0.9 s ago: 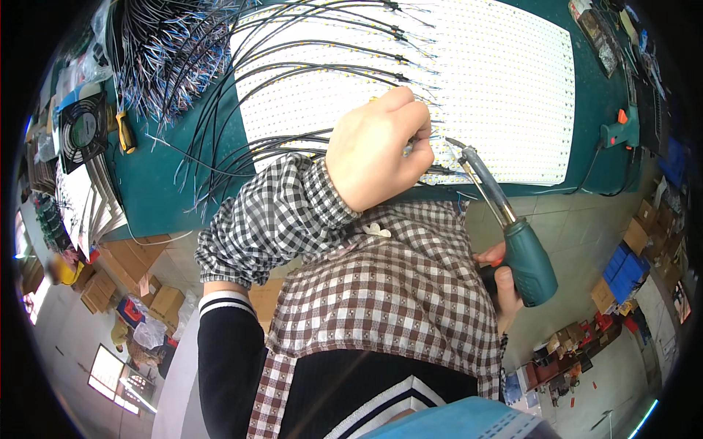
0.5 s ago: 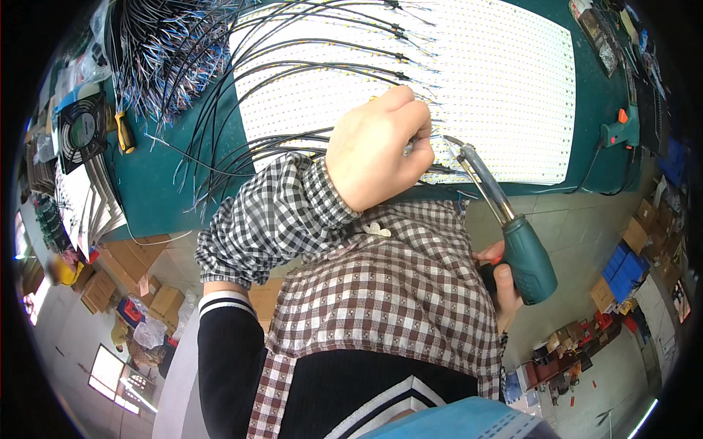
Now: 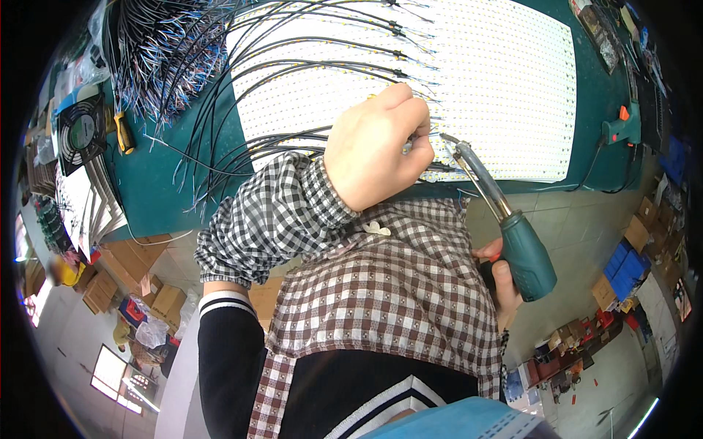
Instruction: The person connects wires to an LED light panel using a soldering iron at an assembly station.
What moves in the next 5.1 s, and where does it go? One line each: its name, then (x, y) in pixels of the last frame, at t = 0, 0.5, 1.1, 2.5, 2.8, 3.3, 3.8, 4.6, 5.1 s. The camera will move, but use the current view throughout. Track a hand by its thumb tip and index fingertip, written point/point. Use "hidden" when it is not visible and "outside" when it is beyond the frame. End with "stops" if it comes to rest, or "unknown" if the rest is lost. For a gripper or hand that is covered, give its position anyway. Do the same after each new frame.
green soldering gun: (516, 232) (524, 233) (530, 234) (514, 229) (520, 233) (544, 233) (547, 234) (528, 242) (514, 244)
left hand: (420, 136)/(418, 131) (420, 136)/(416, 131) (424, 133)/(420, 128) (422, 135)/(418, 130) (423, 136)/(419, 131) (433, 167)/(440, 157) (418, 149)/(420, 142) (413, 151)/(412, 148) (410, 152)/(408, 149)
right hand: (491, 265)/(491, 243) (507, 265)/(495, 248) (512, 267)/(508, 233) (493, 260)/(487, 245) (500, 264)/(493, 246) (524, 263)/(516, 238) (527, 263)/(523, 233) (510, 275)/(506, 243) (490, 279)/(489, 254)

